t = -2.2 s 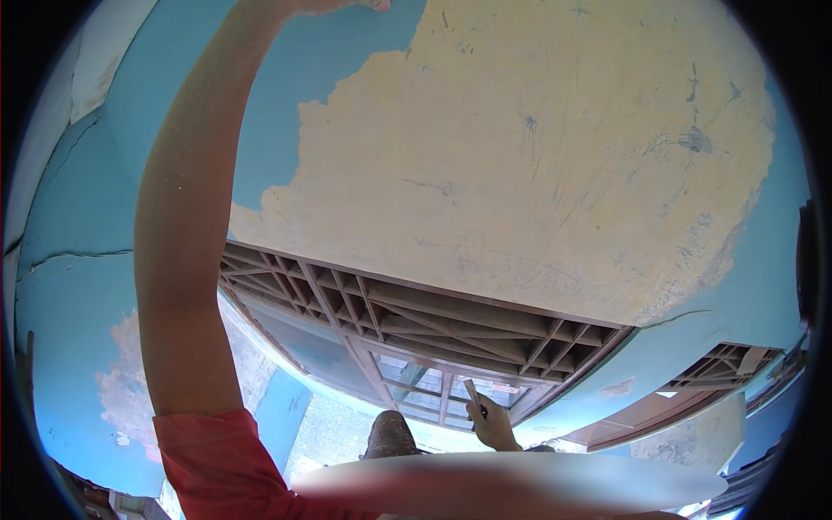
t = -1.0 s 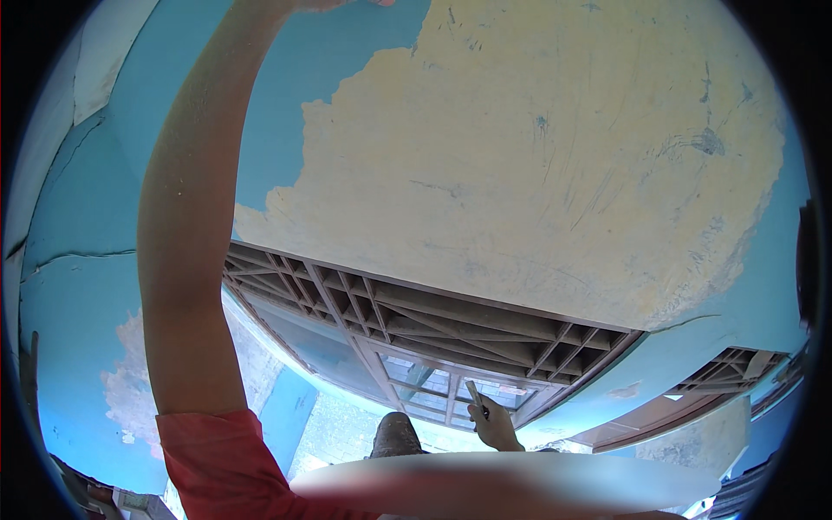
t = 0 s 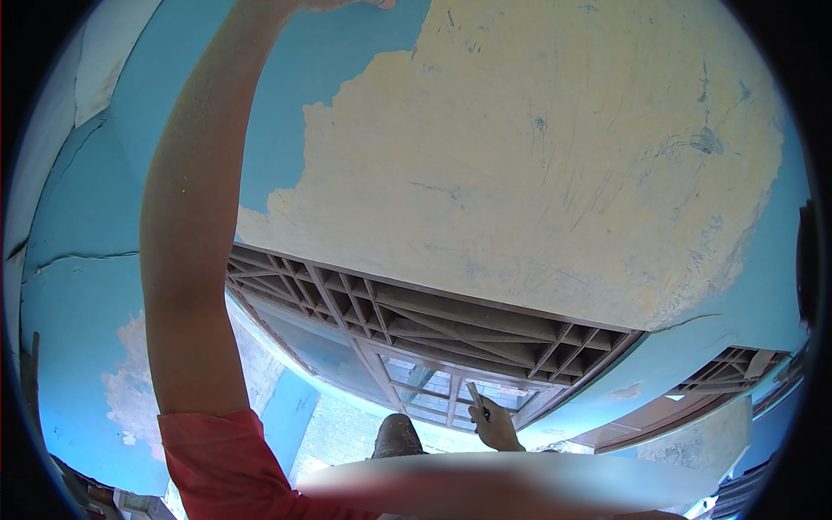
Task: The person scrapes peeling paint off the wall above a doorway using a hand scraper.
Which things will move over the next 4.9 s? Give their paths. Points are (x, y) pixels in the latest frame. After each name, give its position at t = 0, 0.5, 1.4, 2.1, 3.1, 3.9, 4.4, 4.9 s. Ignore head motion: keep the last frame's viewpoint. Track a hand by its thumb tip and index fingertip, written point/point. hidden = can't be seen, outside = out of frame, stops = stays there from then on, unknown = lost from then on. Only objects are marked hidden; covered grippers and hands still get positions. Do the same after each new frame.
left hand: (383, 6)/outside (375, 5)/outside (382, 7)/outside (382, 4)/outside (388, 2)/outside outside outside outside
right hand: (471, 410)/(472, 401) (470, 410)/(471, 405) (469, 411)/(472, 405) (469, 412)/(470, 406) outside outside outside outside

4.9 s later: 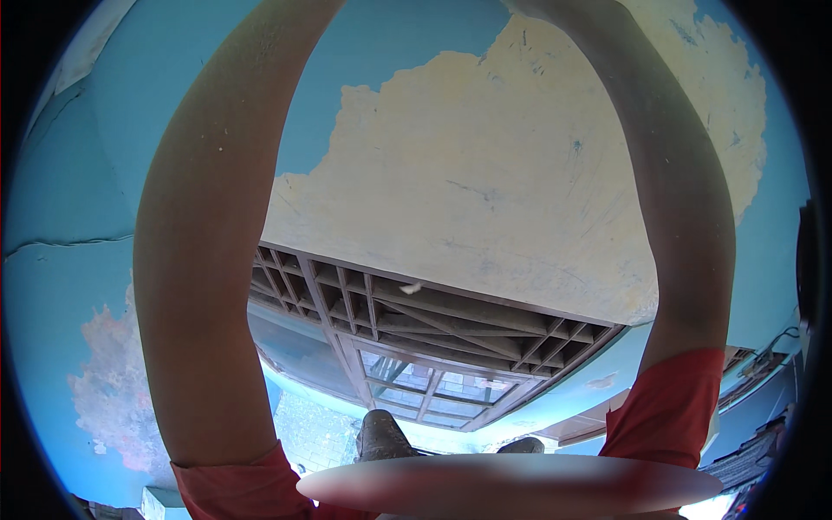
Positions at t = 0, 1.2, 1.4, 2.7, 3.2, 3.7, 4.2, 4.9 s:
wooden-handled paint scraper: hidden hidden hidden (550, 26) (530, 31) (525, 27) (482, 14) (545, 20)
left hand: outside (440, 12)/outside (439, 16)/outside (428, 30)/outside (441, 32)/outside (445, 31)/outside (420, 32)/outside (420, 40)/outside
right hand: outside (567, 15)/(561, 6) (565, 7)/(554, 0) (578, 36)/(573, 29) (570, 47)/(579, 45) (577, 43)/(591, 51) (533, 26)/(543, 32) (566, 27)/outside

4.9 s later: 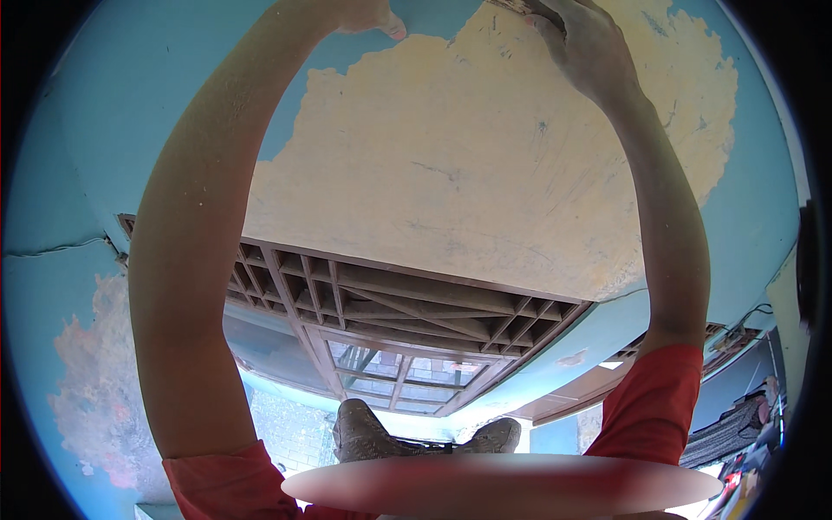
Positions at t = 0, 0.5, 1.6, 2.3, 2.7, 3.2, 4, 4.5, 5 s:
wooden-handled paint scraper: (520, 6) (518, 17) outside hidden hidden outside outside outside (434, 22)
left hand: (393, 23)/outside (371, 5)/outside (397, 39)/outside (392, 38)/outside (393, 40)/outside (367, 53)/outside (355, 90)/(349, 7) (337, 127)/(340, 33) (337, 136)/(325, 48)
right hand: (541, 14)/outside (536, 21)/outside outside outside outside outside outside outside (449, 34)/(443, 17)

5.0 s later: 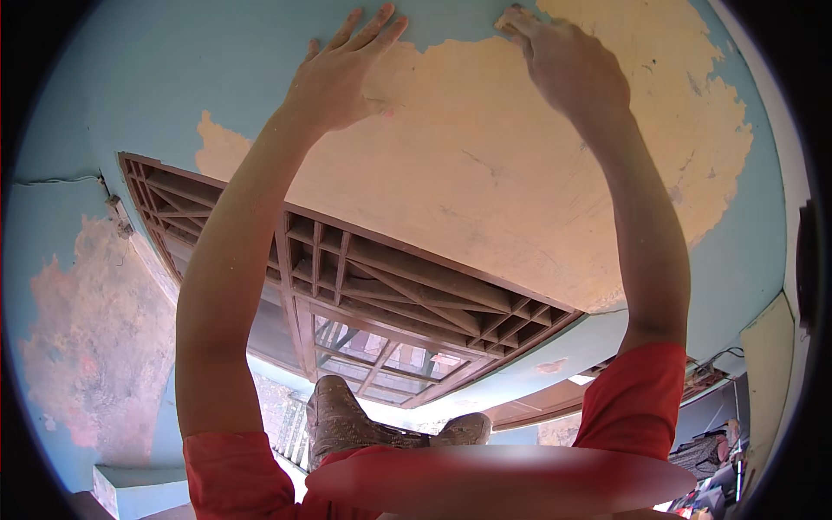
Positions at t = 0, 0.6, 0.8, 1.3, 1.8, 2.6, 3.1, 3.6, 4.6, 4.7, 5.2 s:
wooden-handled paint scraper: (514, 25) (447, 318) (497, 219) (413, 80) (436, 62) (435, 48) (473, 64) (465, 57) (447, 43) (450, 62) (437, 34)
left hand: (386, 105)/(398, 16) (438, 275)/(407, 200) (493, 317)/(481, 233) (413, 133)/(396, 81) (431, 101)/(419, 53) (419, 75)/(419, 28) (450, 101)/(451, 55) (432, 73)/(425, 24) (428, 75)/(417, 33) (438, 91)/(434, 49) (421, 68)/(408, 24)
right hand: (527, 40)/(521, 23) (454, 304)/(437, 319) (506, 216)/(483, 227) (462, 106)/(477, 53) (514, 45)/(530, 16) (513, 48)/(522, 21) (511, 54)/(522, 29) (506, 65)/(518, 41) (499, 71)/(510, 40) (493, 73)/(504, 43) (490, 73)/(499, 44)

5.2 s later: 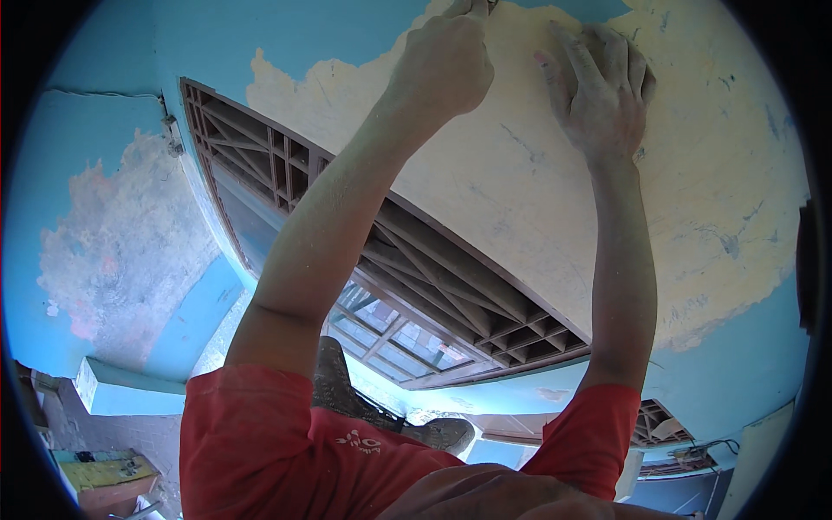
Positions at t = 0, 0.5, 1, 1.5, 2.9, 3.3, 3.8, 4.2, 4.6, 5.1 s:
wooden-handled paint scraper: (490, 5) (484, 19) (463, 15) (457, 1) (462, 41) (428, 10) (442, 68) (387, 92) (382, 83) (368, 71)
left hand: (469, 36)/outside (471, 67)/(476, 25) (449, 43)/(442, 2) (446, 32)/outside (440, 73)/(442, 47) (426, 51)/(422, 15) (435, 100)/(434, 64) (392, 113)/(383, 87) (376, 101)/(373, 79) (369, 91)/(368, 71)
right hand: (545, 55)/(557, 27) (543, 61)/(560, 35) (537, 65)/(553, 41) (538, 65)/(558, 43) (527, 70)/(547, 51) (519, 78)/(537, 59) stops

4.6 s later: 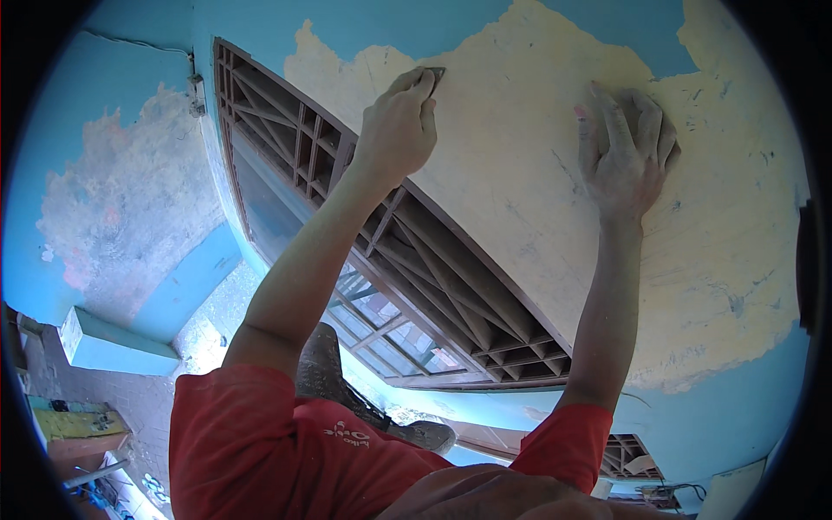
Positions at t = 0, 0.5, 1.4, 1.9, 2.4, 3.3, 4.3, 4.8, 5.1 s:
wooden-handled paint scraper: (433, 78) (421, 62) (428, 75) (421, 62) (408, 53) (427, 64) (388, 40) stops
left hand: (424, 96)/(424, 71) (418, 83)/(419, 62) (420, 90)/(421, 67) (418, 81)/(421, 61) (407, 70)/(411, 50) (424, 82)/(430, 59) (399, 63)/(396, 39) (388, 62)/(390, 42) (388, 62)/(389, 41)
right hand: (580, 109)/(599, 89) (575, 108)/(594, 88) (577, 108)/(595, 91) (576, 107)/(595, 89) (573, 106)/(591, 87) (570, 109)/(590, 90) (565, 107)/(584, 87) stops

